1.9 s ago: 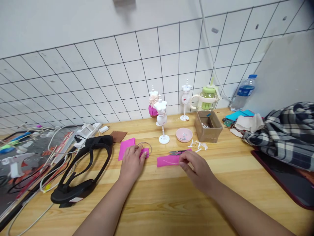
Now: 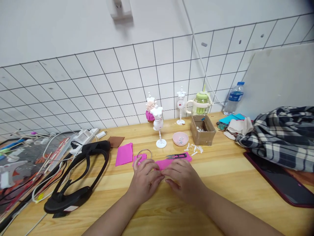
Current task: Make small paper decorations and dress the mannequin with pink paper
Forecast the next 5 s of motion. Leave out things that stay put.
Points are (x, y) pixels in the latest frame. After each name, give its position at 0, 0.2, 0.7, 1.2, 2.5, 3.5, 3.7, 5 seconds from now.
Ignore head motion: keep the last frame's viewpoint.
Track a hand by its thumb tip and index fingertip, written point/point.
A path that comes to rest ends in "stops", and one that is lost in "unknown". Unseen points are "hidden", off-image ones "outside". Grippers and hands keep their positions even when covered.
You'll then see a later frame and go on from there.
white tape strip: (165, 174) (165, 175) (169, 166) (156, 169) (154, 174) (154, 175) (154, 175) (159, 176)
left hand: (160, 175)/(162, 175) (163, 175)/(165, 174) (160, 171)/(162, 171) (155, 172)/(159, 168) (155, 176)/(160, 168) (156, 176)/(160, 167) (155, 175)/(160, 167) (157, 175)/(159, 163)
right hand: (168, 178)/(162, 173) (168, 174)/(166, 176) (178, 165)/(173, 166) (161, 165)/(160, 167) (163, 169)/(161, 173) (162, 171)/(161, 175) (162, 171)/(161, 175) (168, 171)/(166, 166)

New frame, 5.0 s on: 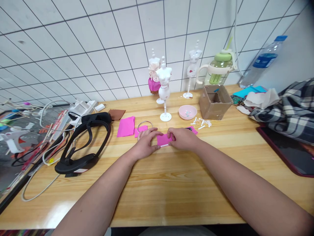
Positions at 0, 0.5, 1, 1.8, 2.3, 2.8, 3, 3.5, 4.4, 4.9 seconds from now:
thin white tape roll: (145, 127) (145, 127) (145, 127) (145, 127) (144, 126) (138, 123) (159, 134) (160, 137) (159, 139) (157, 133)
left hand: (160, 146)/(162, 135) (159, 147)/(162, 137) (161, 148)/(168, 147) (155, 143)/(159, 137) (144, 134)/(145, 134) (147, 129)/(148, 128) (162, 144)/(165, 143) (165, 148)/(164, 150) (166, 148)/(166, 150) (157, 140)/(155, 147)
right hand: (171, 143)/(169, 138) (176, 137)/(175, 132) (179, 148)/(172, 145) (179, 148)/(169, 145) (178, 144)/(167, 136) (174, 141)/(169, 137) (169, 145)/(168, 136) (167, 144)/(168, 137) (170, 142)/(168, 142) (175, 136)/(176, 138)

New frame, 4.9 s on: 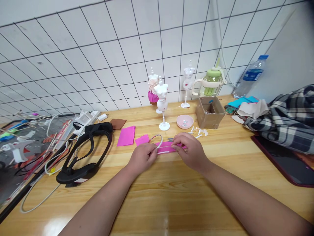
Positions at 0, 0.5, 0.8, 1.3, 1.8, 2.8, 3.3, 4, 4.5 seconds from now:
thin white tape roll: (156, 142) (154, 140) (138, 136) (139, 139) stops
white tape strip: (165, 147) (162, 148) (166, 143) (166, 149) (166, 152) (172, 151) (172, 151) (173, 150) (174, 150)
left hand: (156, 150)/(154, 156) (150, 142)/(148, 151) (144, 138)/(142, 140) (160, 149)/(160, 151) (164, 153)/(164, 153) (166, 157)/(170, 156) (167, 157)/(170, 156) (168, 158)/(172, 152) (168, 158)/(172, 153)
right hand: (172, 145)/(173, 147) (170, 150)/(172, 154) (175, 142)/(176, 145) (172, 145)/(172, 147) (167, 152)/(168, 152) (176, 145)/(176, 150) (176, 145)/(176, 149) (176, 145)/(176, 148) (179, 147)/(178, 152)

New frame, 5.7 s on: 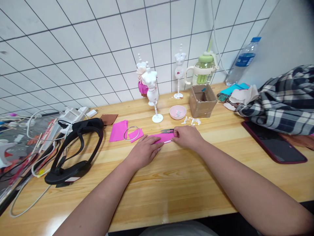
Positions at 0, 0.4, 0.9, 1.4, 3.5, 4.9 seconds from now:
thin white tape roll: (132, 133) (132, 133) (132, 133) (132, 133) (98, 126) (150, 142)
left hand: (159, 149)/(164, 144) (159, 149)/(164, 144) (158, 150)/(164, 144) (155, 146)/(161, 138) (114, 126)/(114, 121) (159, 155)/(161, 152)
right hand: (173, 138)/(176, 138) (179, 137)/(179, 137) (176, 138)/(179, 135) (191, 128)/(184, 126) (175, 130)/(171, 131) (159, 149)/(154, 143)

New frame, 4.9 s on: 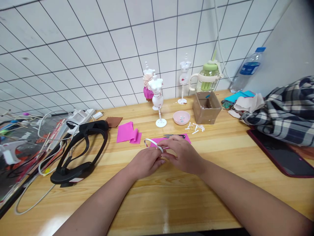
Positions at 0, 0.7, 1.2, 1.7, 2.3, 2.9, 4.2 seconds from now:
thin white tape roll: (154, 147) (156, 144) (156, 143) (152, 140) (155, 141) (131, 130) (133, 133)
white tape strip: hidden hidden hidden hidden (163, 148) (179, 128) (182, 144)
left hand: (163, 160)/(164, 157) (160, 157)/(161, 158) (160, 156)/(163, 155) (158, 151)/(159, 153) (156, 149)/(155, 155) (136, 135)/(138, 140) (178, 149)/(178, 148)
right hand: (163, 154)/(158, 148) (164, 154)/(167, 153) (163, 150)/(165, 145) (168, 144)/(166, 136) (167, 144)/(167, 145) (184, 129)/(184, 132) (184, 141)/(189, 145)

